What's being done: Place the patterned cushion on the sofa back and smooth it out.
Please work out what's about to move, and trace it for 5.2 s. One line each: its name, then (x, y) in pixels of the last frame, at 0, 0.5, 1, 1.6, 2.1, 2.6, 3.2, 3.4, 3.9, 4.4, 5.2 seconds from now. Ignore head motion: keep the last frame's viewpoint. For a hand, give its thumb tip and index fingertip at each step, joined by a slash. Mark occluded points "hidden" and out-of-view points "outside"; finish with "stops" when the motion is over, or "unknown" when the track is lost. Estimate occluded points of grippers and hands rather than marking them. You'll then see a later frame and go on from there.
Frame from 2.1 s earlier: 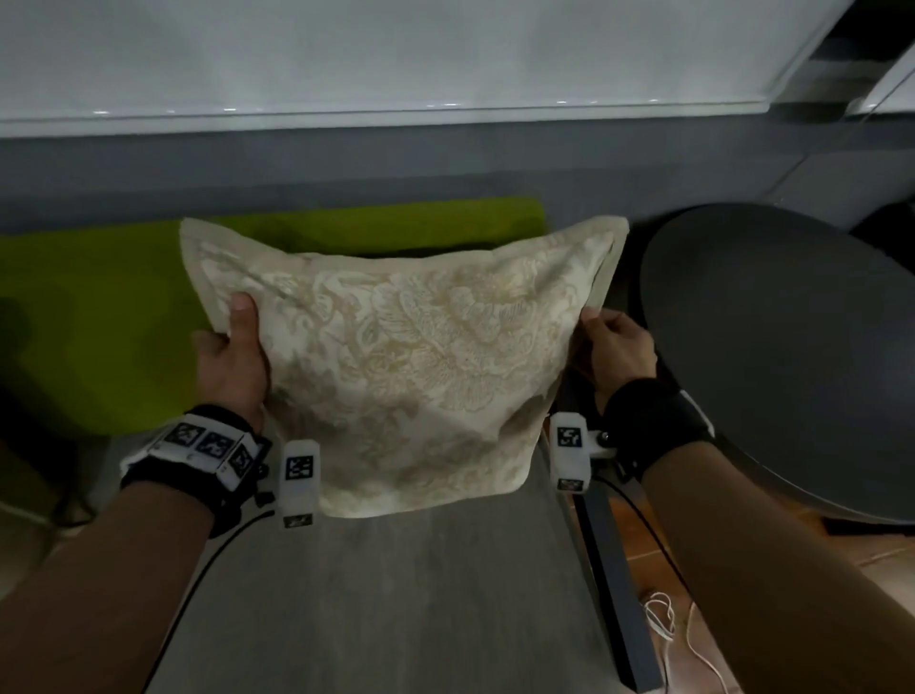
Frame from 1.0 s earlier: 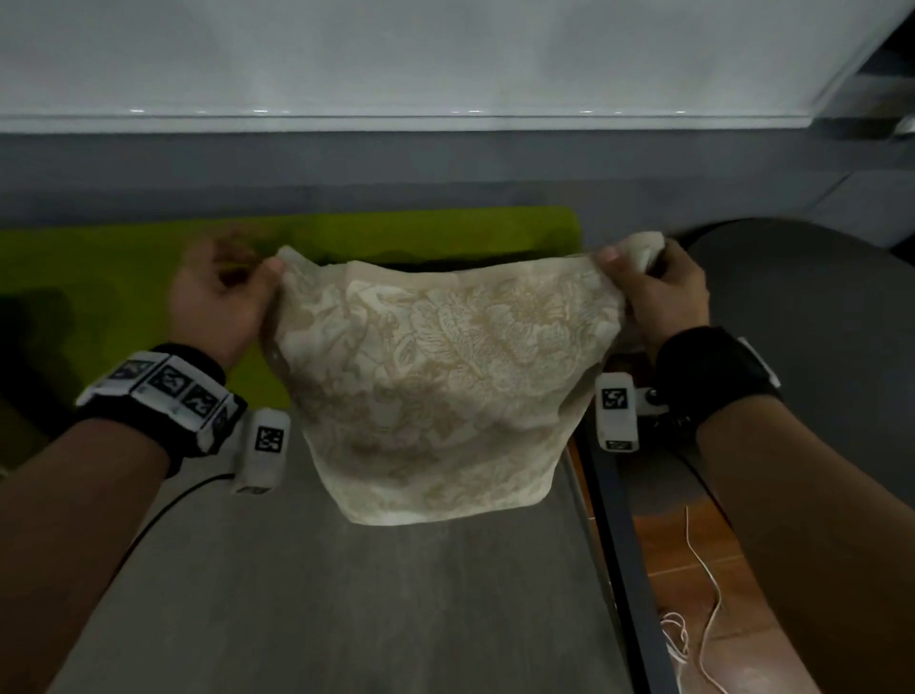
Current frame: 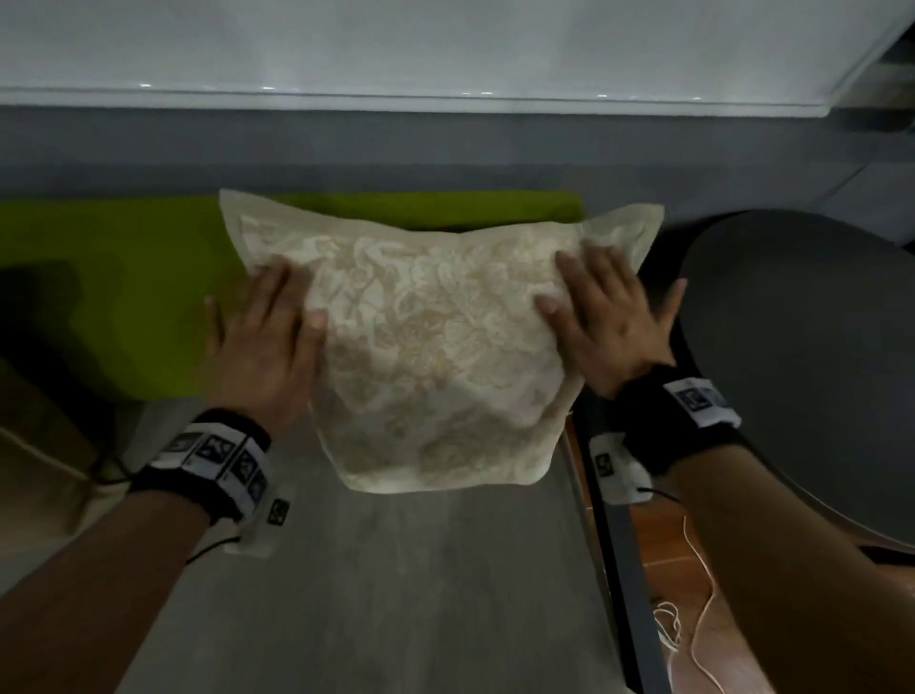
cream floral patterned cushion: (440, 351) (433, 366) (393, 303) (458, 355) (448, 348) (461, 378) (468, 388) (465, 394) (453, 390) (461, 392) (480, 391)
left hand: (314, 315)/(304, 272) (449, 551)/(433, 515) (271, 370)/(253, 343) (409, 265)/(394, 208) (378, 380)/(314, 320) (403, 393)/(358, 333) (370, 325)/(381, 320) (388, 352)/(376, 335) (366, 361)/(347, 348) (390, 371)/(381, 343) (372, 332)/(365, 320)
right hand: (546, 295)/(561, 254) (436, 422)/(453, 267) (489, 400)/(529, 309) (548, 401)/(588, 327) (567, 337)/(589, 295) (574, 373)/(581, 341) (594, 316)/(584, 316) (567, 333)/(565, 329) (584, 306)/(579, 301) (566, 334)/(571, 326) (691, 262)/(698, 263)

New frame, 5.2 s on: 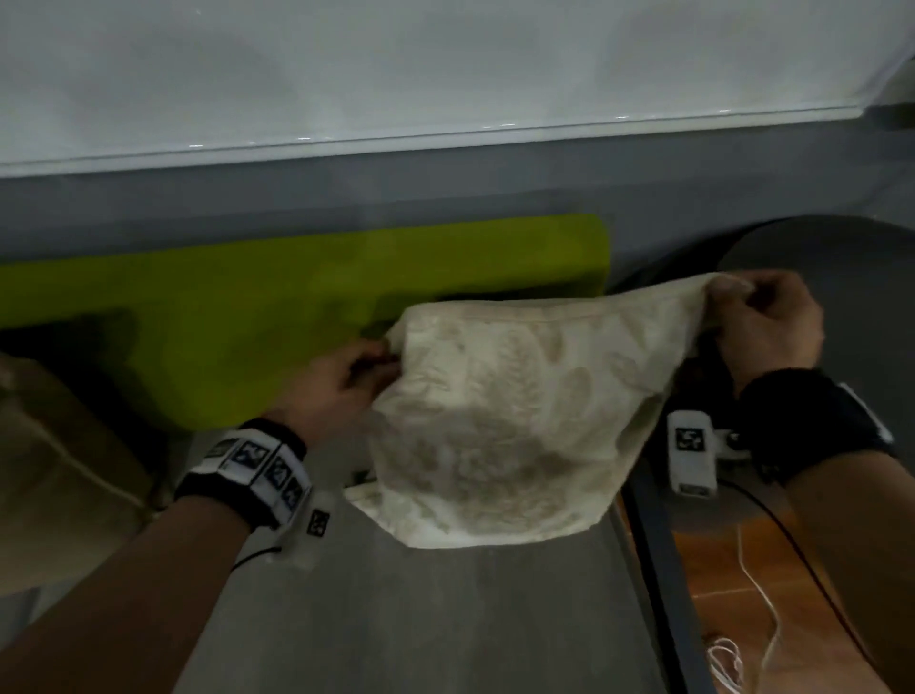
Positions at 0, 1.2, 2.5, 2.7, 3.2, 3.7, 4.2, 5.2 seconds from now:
cream floral patterned cushion: (508, 418) (490, 409) (494, 388) (493, 395) (497, 411) (482, 404) (484, 374) (459, 375)
left hand: (400, 364)/(394, 351) (298, 269)/(302, 265) (479, 403)/(465, 345) (410, 371)/(381, 323) (339, 349)/(345, 354) (344, 367)/(336, 341) (457, 413)/(450, 359) (315, 381)/(321, 391)
right hand: (721, 280)/(730, 280) (720, 290)/(721, 295) (724, 305)/(725, 305) (681, 329)/(671, 332) (651, 351)/(655, 352) (612, 364)/(632, 315) (533, 342)/(538, 290) (634, 346)/(636, 359)

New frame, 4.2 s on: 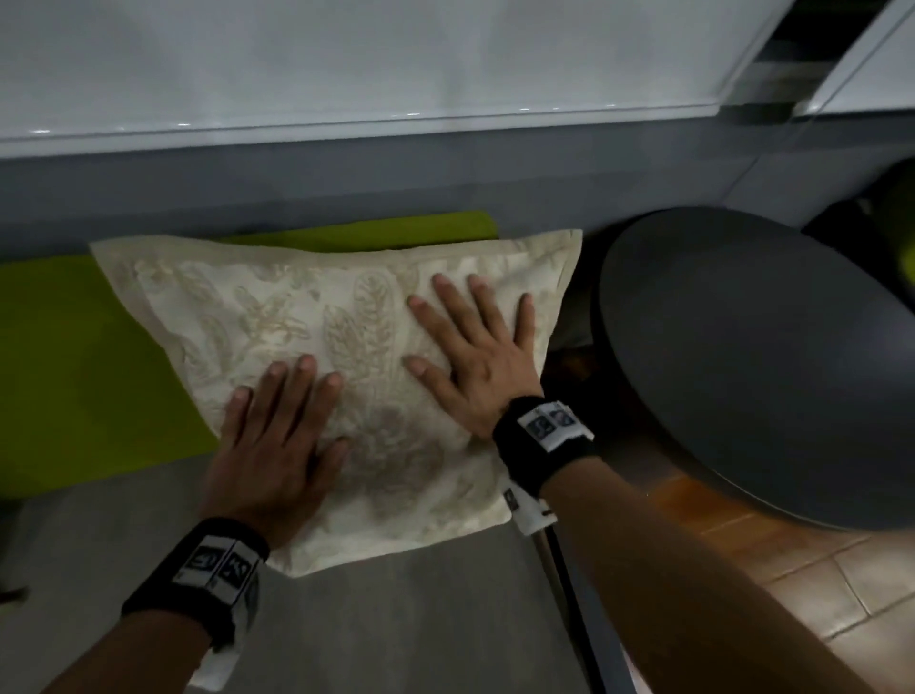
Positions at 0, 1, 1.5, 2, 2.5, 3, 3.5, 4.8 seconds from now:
cream floral patterned cushion: (372, 393) (345, 396) (328, 403) (324, 425) (321, 435) (344, 424) (349, 418) (348, 432)
left hand: (339, 443)/(329, 381) (157, 427)/(165, 438) (127, 435)/(137, 450) (128, 439)/(148, 468) (218, 503)/(183, 468) (173, 480)/(151, 446) (198, 514)/(188, 524) (128, 426)/(141, 403)
right hand: (416, 356)/(419, 297) (525, 348)/(529, 361) (458, 423)/(444, 394) (509, 359)/(507, 371) (392, 490)/(391, 421) (512, 405)/(536, 369) (518, 409)/(522, 413) (537, 340)/(543, 329)

